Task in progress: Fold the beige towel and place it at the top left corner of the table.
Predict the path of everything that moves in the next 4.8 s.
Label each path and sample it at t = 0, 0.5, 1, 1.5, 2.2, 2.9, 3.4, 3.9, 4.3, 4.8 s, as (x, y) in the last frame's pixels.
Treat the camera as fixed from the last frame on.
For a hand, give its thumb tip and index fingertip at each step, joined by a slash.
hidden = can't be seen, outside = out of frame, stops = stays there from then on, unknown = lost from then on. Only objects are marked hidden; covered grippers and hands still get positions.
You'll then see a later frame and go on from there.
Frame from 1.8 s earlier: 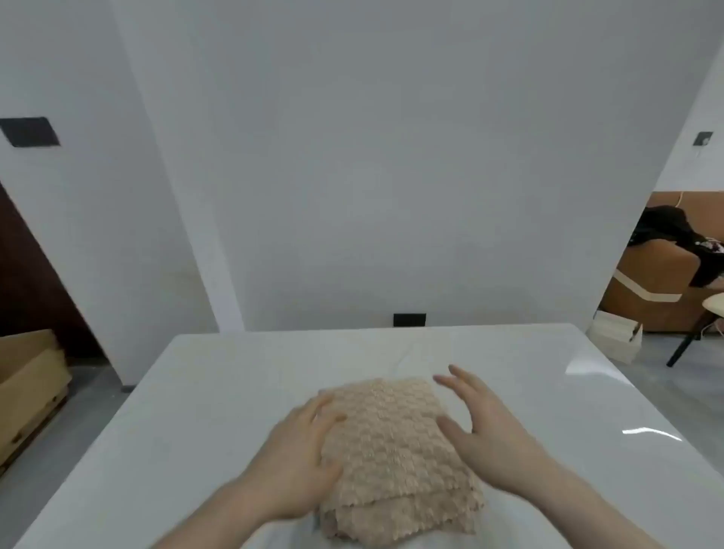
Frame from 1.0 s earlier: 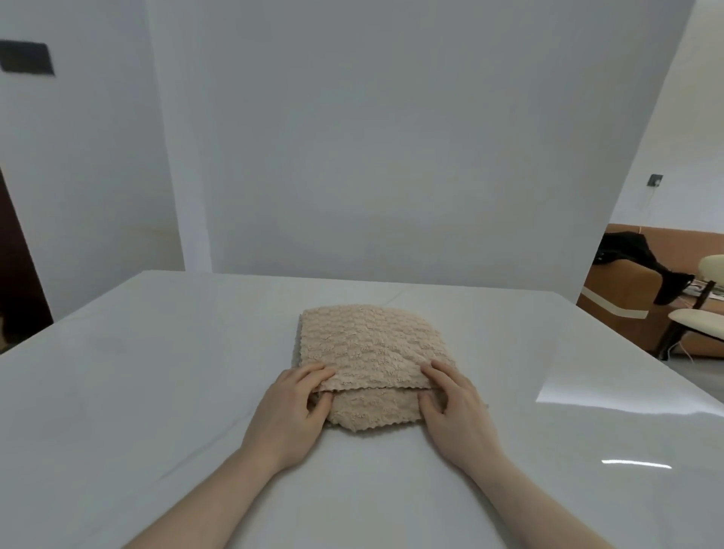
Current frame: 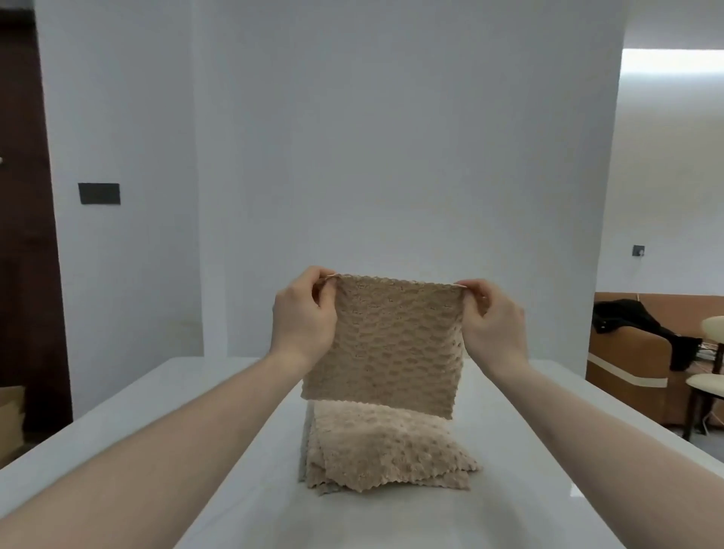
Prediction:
beige textured towel: (387, 345) (398, 474) (392, 491) (388, 501) (401, 524) (412, 528) (392, 521) (348, 526) (351, 520) (347, 525)
left hand: (330, 279)/(339, 283) (312, 335)/(289, 361) (319, 381)/(323, 396) (312, 461)/(317, 467) (342, 516)/(344, 500) (366, 487)/(366, 458) (310, 507)/(300, 490) (301, 501)/(300, 492) (303, 494)/(301, 501) (321, 512)/(304, 513)
right hand: (470, 292)/(455, 287) (457, 342)/(459, 349) (445, 387)/(442, 389) (470, 465)/(453, 469) (472, 525)/(467, 531) (465, 515)/(474, 517) (451, 470)/(467, 454) (341, 472)/(352, 446) (380, 488)/(373, 475) (372, 510)/(398, 542)

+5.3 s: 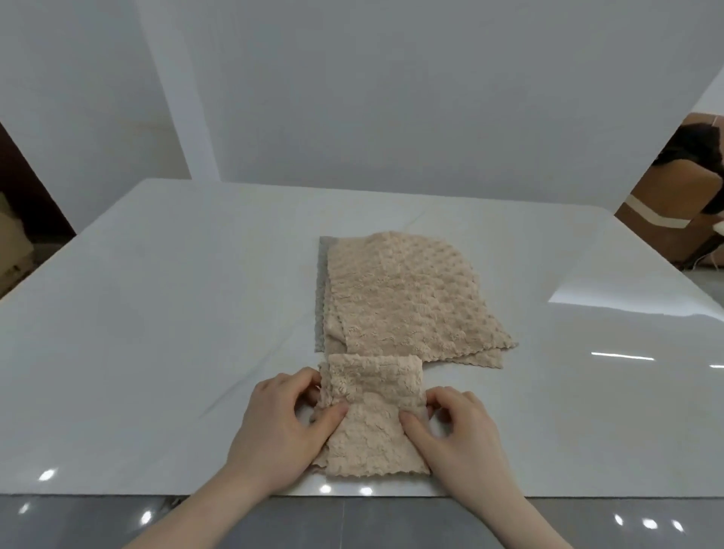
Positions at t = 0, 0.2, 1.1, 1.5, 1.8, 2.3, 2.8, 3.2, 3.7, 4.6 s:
beige textured towel: (373, 414) (374, 414) (260, 253) (112, 192) (97, 169) (83, 150) (77, 167) (119, 174) (171, 174) (170, 194)
left hand: (347, 404)/(326, 399) (347, 400)/(332, 400) (177, 206)/(185, 188) (19, 140)/(44, 119) (2, 111)/(28, 98) (11, 101)/(38, 88) (21, 133)/(55, 124) (80, 142)/(107, 138) (138, 148)/(159, 138) outside/(48, 239)
right hand: (402, 417)/(422, 426) (411, 405)/(422, 414) (300, 190)/(321, 162) (122, 142)/(163, 123) (113, 124)/(145, 109) (89, 113)/(125, 106) (62, 140)/(110, 137) (110, 153)/(152, 149) (161, 168)/(197, 159) (54, 265)/(114, 246)

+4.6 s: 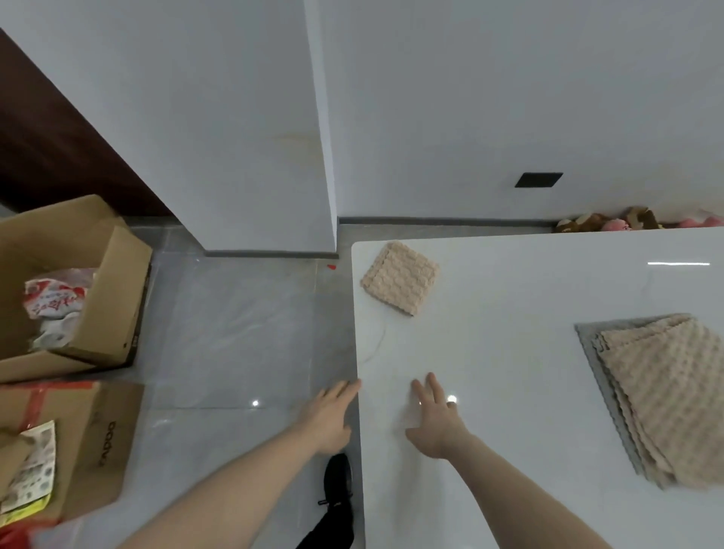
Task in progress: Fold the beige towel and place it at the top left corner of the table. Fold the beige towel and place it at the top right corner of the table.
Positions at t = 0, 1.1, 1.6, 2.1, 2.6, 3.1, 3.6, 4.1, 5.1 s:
left hand: (347, 424)/(356, 377) outside outside outside outside outside outside (723, 486)/(710, 467) (711, 497)/(719, 492)
right hand: (410, 428)/(417, 378) outside/(569, 519) outside outside outside outside outside outside outside

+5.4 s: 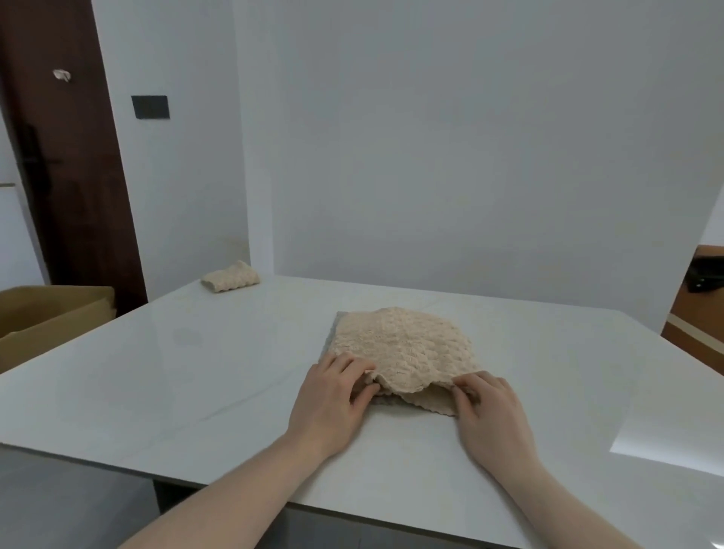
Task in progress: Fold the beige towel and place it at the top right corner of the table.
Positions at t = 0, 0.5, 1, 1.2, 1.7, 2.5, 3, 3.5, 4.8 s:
beige textured towel: (407, 350) (427, 331) (408, 309) (411, 362) (416, 427) (416, 416) (413, 435) (421, 441) (411, 439)
left hand: (375, 382)/(375, 371) (395, 297)/(406, 292) (339, 149)/(351, 156) (323, 176)/(299, 210) (335, 322)/(335, 340) (342, 347)/(349, 350) (334, 453)/(339, 456) (356, 447)/(342, 460) (362, 458)/(361, 410)
right hand: (456, 391)/(450, 391) (479, 363)/(465, 356) (554, 228)/(545, 225) (570, 228)/(558, 239) (503, 346)/(503, 356) (503, 363)/(488, 361) (515, 462)/(510, 467) (506, 478)/(515, 500) (480, 446)/(492, 405)

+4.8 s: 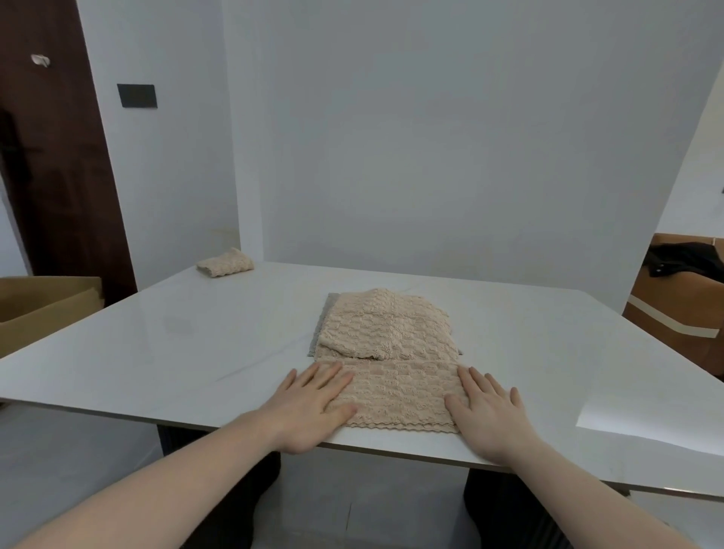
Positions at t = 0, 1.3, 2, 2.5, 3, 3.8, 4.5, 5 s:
beige textured towel: (396, 394) (398, 391) (355, 388) (357, 389) (352, 388) (352, 389) (355, 383) (359, 367)
left hand: (355, 402)/(353, 367) (321, 369)/(309, 351) (317, 364)/(311, 357) (332, 369)/(321, 370) (324, 372)/(318, 379) (324, 374)/(319, 360) (331, 379)/(316, 381) (335, 364)/(327, 365)
right hand: (452, 391)/(463, 361) (466, 364)/(473, 362) (344, 331)/(359, 323) (401, 367)/(401, 356) (379, 383)/(380, 353) (380, 391)/(382, 361) (379, 395)/(389, 351) (389, 377)/(378, 368)

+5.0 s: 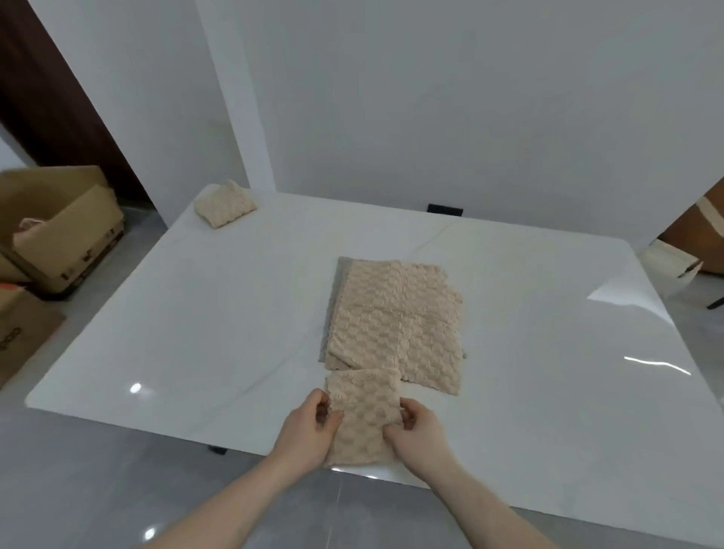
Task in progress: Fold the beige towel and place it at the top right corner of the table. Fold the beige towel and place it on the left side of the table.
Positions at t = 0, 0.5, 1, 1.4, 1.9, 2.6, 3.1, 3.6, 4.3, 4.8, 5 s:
beige textured towel: (363, 417) (386, 480) (536, 405) (714, 380) (719, 338) (692, 288) (655, 266) (639, 263) (652, 266) stops
left hand: (342, 413)/(334, 417) (326, 498)/(311, 486) (476, 404)/(506, 397) (667, 390)/(673, 353) (689, 354)/(670, 323) (696, 311)/(660, 291) (669, 287)/(634, 273) (666, 300)/(633, 286) (661, 398)/(637, 368) (689, 425)/(657, 384) (695, 472)/(658, 419)
right hand: (390, 434)/(382, 410) (438, 499)/(433, 481) (586, 431)/(578, 415) outside outside (719, 282)/(706, 274) (676, 258)/(662, 253) (674, 274)/(646, 257) (704, 342)/(672, 315) outside outside

